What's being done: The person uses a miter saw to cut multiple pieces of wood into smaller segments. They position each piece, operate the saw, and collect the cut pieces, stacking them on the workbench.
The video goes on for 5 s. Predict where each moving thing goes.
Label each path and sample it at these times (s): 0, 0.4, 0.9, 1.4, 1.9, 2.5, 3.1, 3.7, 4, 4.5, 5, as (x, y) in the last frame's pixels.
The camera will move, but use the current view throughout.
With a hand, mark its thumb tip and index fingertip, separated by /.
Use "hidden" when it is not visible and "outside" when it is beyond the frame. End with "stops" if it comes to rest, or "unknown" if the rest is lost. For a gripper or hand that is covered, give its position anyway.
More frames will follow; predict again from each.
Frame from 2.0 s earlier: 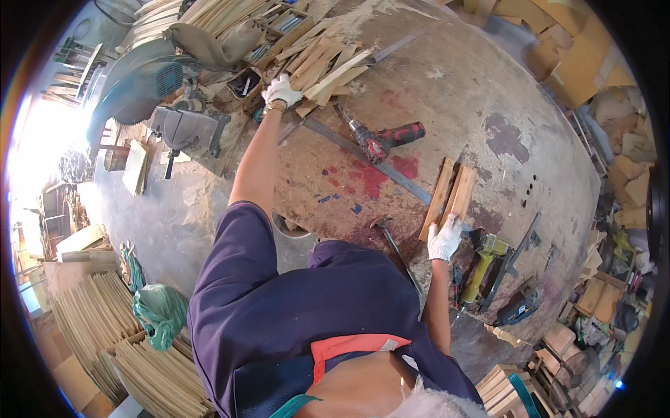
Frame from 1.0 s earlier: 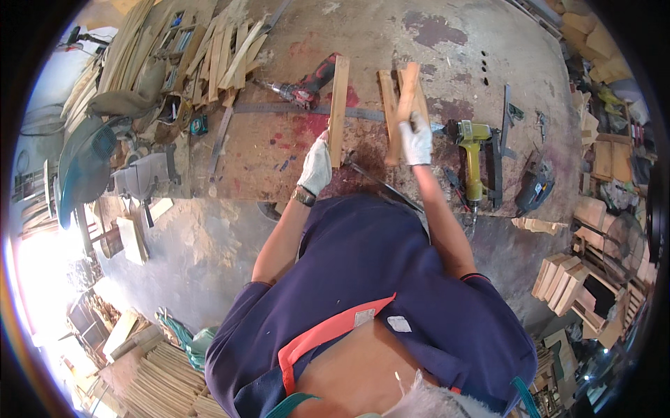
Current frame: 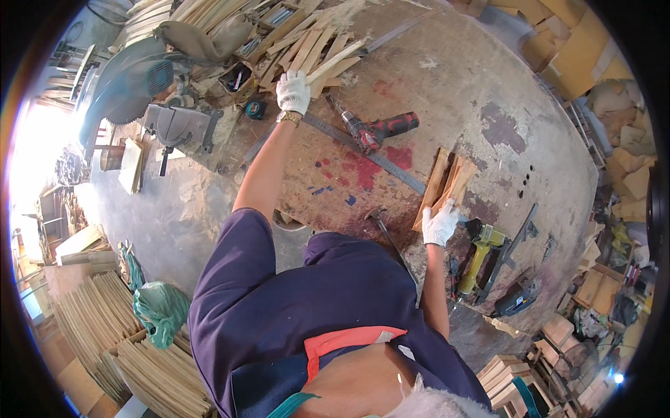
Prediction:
pale wooden slat: (332, 63) (348, 82) (445, 179) (441, 178) hidden hidden hidden hidden hidden hidden hidden
light wooden slat: hidden (311, 62) (311, 62) (311, 62) (311, 62) (395, 173) (450, 176) hidden hidden hidden hidden
tan wooden slat: (331, 63) (331, 63) (331, 63) (331, 63) (331, 63) (331, 63) (329, 64) (430, 155) (472, 173) (454, 193) (455, 193)
narrow wooden slat: hidden hidden hidden hidden hidden (299, 62) (299, 62) (299, 62) (299, 62) (300, 59) (344, 117)
left hand: (308, 88)/(301, 77) (337, 120)/(332, 122) (332, 101)/(323, 93) (343, 123)/(343, 116) (329, 101)/(314, 94) (377, 195)/(384, 179) (325, 91)/(313, 79) (389, 208)/(397, 198) (314, 113)/(305, 108) (288, 85)/(279, 76) (335, 157)/(327, 150)
right hand: (429, 210)/(454, 199) (413, 189)/(437, 177) (431, 200)/(449, 187) (415, 187)/(433, 175) (426, 195)/(449, 181) (408, 184)/(429, 171) (427, 197)/(448, 186) (413, 182)/(432, 170) (463, 190)/(473, 183) (451, 199)/(464, 194) (452, 207)/(473, 206)

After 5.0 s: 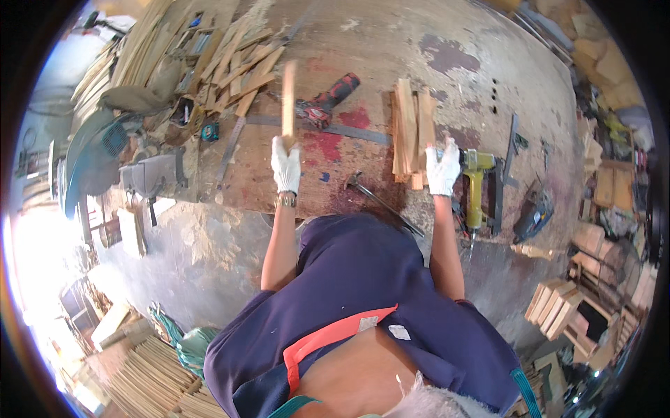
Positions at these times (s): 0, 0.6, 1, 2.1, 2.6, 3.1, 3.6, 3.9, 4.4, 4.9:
narrow wooden slat: (288, 104) (335, 113) (317, 120) (352, 112) (320, 95) (317, 101) hidden hidden hidden hidden
bundle of wooden slats: hidden hidden hidden hidden hidden hidden (319, 115) (319, 119) (315, 134) (320, 133)
stack of wooden slats: (409, 133) (409, 133) (427, 133) (422, 128) stops
left hand: (296, 144)/(287, 141) (330, 155)/(325, 150) (314, 163)/(305, 154) (241, 84)/(237, 77) (249, 85)/(236, 82) (226, 80)/(217, 74) (244, 101)/(246, 102) (229, 73)/(221, 67) (225, 72)/(220, 67) (254, 77)/(238, 73)
right hand: (428, 147)/(448, 138) (359, 137)/(369, 117) (392, 133)/(406, 113) (333, 128)/(343, 123) (299, 103)/(313, 98) (301, 110)/(312, 105) (305, 118)/(313, 115) (317, 127)/(312, 115) (318, 151)/(303, 139) (314, 144)/(314, 134)

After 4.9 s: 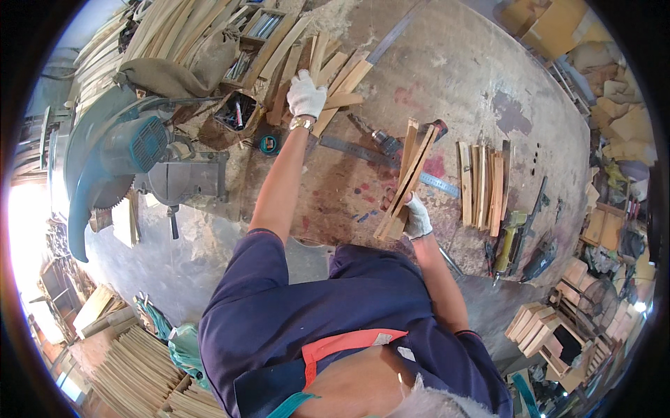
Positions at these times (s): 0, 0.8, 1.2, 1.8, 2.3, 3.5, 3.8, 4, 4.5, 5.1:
bundle of wooden slats: (408, 180) (423, 178) (428, 183) (435, 187) (461, 213) (464, 182) (463, 178) (462, 177) (455, 183) (451, 203)
small bunch of wooden slats: (337, 71) (337, 71) (334, 83) (334, 76) (324, 107) hidden hidden hidden hidden hidden
left hand: (325, 86)/(304, 75) (311, 110)/(303, 88) (316, 115)/(307, 95) (333, 112)/(316, 91) (320, 121)/(315, 113) (462, 195)/(445, 181) (456, 176)/(448, 172) (459, 176)/(451, 174) (452, 180)/(447, 178) (434, 206)/(430, 199)
right hand: (409, 195)/(394, 174) (431, 195)/(407, 175) (431, 198)/(412, 179) (434, 203)/(417, 184) (461, 229)/(448, 206) (482, 192)/(501, 177) (490, 162)/(485, 170) (482, 159)/(477, 169) (468, 175)/(464, 180) (471, 212)/(458, 195)

